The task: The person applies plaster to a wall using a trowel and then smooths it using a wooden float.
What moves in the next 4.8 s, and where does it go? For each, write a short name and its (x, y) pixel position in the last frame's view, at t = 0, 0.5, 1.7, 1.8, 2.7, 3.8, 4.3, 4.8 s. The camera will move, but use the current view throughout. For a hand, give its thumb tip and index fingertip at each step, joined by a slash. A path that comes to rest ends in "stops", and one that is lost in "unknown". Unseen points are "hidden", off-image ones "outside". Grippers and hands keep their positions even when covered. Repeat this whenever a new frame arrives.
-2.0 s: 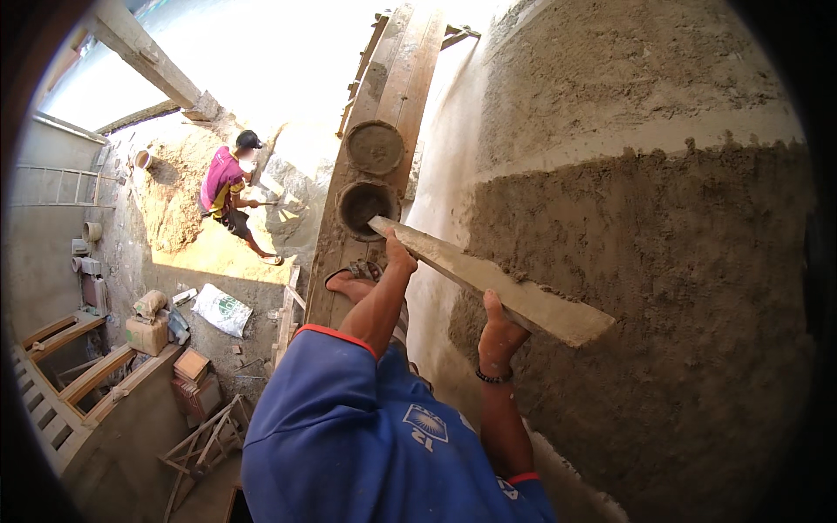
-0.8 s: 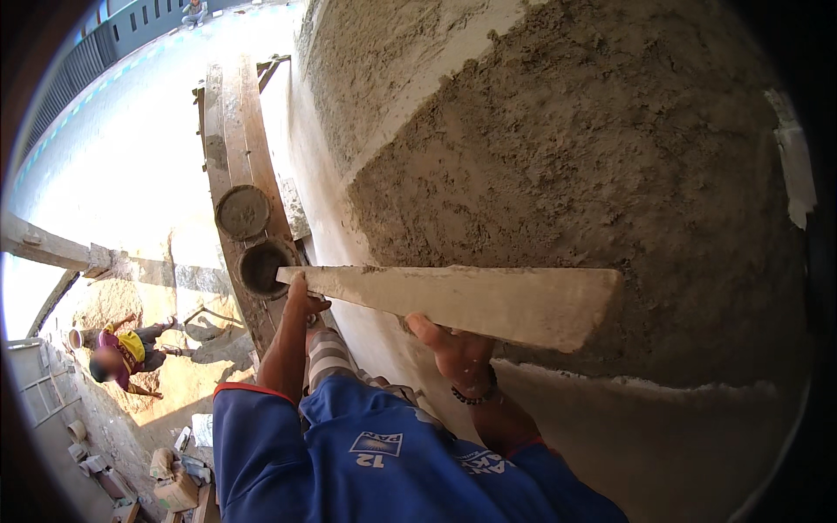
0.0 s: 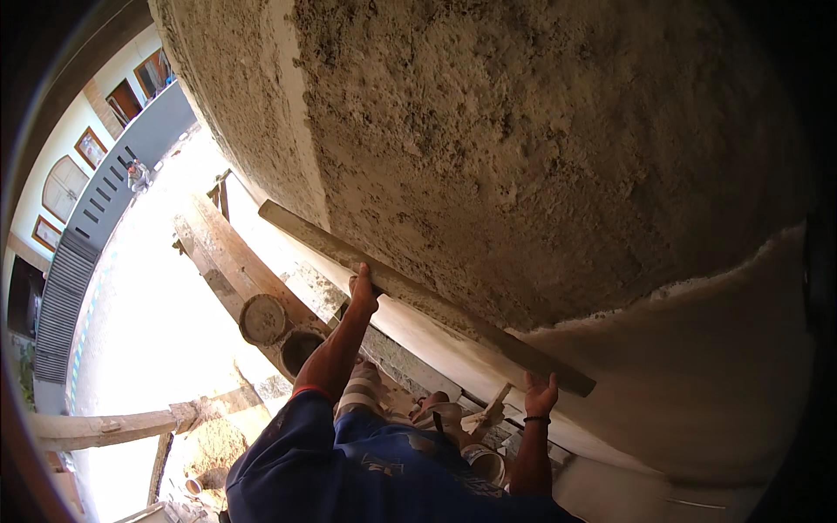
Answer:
long straightedge screed board: (421, 301) (434, 276) (476, 222) (476, 220) (507, 199) (481, 112) (470, 217) (434, 191)
left hand: (366, 262)/(376, 264) (377, 228)/(383, 238) (330, 117)/(342, 123) (325, 114)/(340, 118) (311, 76)/(326, 82) outside/(318, 3) (384, 135)/(382, 158) (345, 113)/(352, 128)
right hand: (557, 374)/(552, 365) (548, 359)/(550, 348) (586, 319)/(593, 323) (592, 315)/(592, 319) (627, 280)/(629, 285) (641, 287)/(635, 278) (624, 358)/(619, 345) (593, 343)/(600, 330)

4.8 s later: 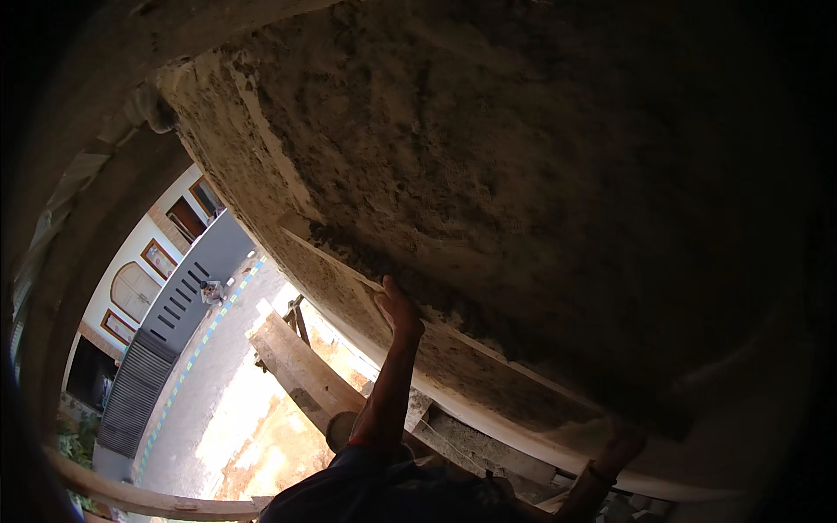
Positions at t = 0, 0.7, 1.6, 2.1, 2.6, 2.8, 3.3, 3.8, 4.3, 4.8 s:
long straightedge screed board: (471, 333) (461, 278) (517, 437) (484, 455) (414, 438) (403, 437) (371, 464) (434, 442) (483, 457) (520, 392)
left hand: (384, 277)/(395, 283) (325, 176)/(347, 188) (413, 413)/(430, 414) (413, 454)/(425, 450) (381, 473)/(382, 451) (375, 467)/(379, 448) (373, 465)/(378, 444) (400, 458)/(411, 461) (410, 439)/(422, 436) (453, 353)/(448, 361)
right hand: (638, 426)/(646, 411) (653, 397)/(652, 380) (702, 456)/(704, 438) (642, 433)/(647, 422) (383, 462)/(390, 438) (372, 461)/(379, 433) (380, 471)/(385, 442) (394, 482)/(403, 443) (659, 473)/(672, 438) (669, 451)/(694, 442)

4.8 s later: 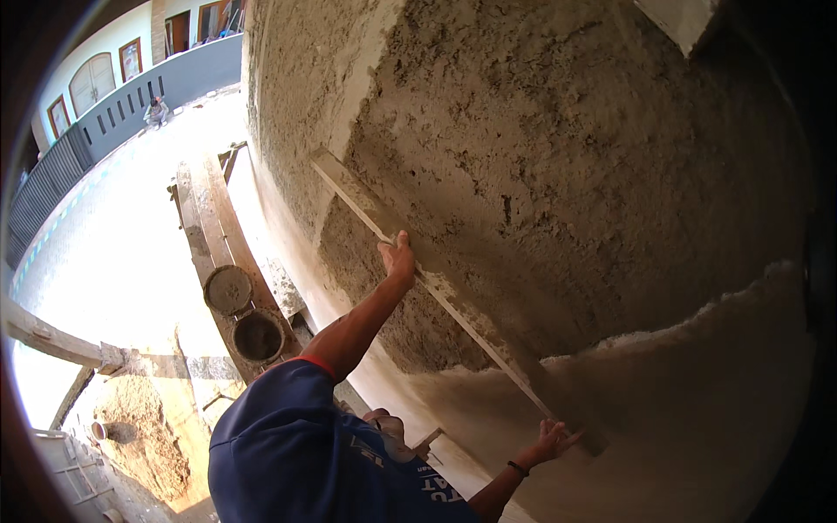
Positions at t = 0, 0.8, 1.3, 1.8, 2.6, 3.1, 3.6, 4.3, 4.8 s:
long straightedge screed board: (451, 298) (517, 250) (546, 220) (573, 194) (591, 196) (650, 115) (570, 202) (663, 118) (657, 142)
left hand: (406, 233)/(391, 242) (410, 109)/(412, 127) (410, 54)/(410, 69) (420, 15)/(424, 31) (467, 50)/(465, 62) outside (477, 76)/(459, 79) outside outside
right hand: (562, 422)/(580, 430) (569, 371)/(597, 361) (612, 337)/(631, 321) (648, 324)/(665, 308) (661, 380)/(679, 362) (726, 272)/(751, 249) (650, 388)/(669, 373) (740, 272)/(767, 251) (728, 297)/(754, 277)

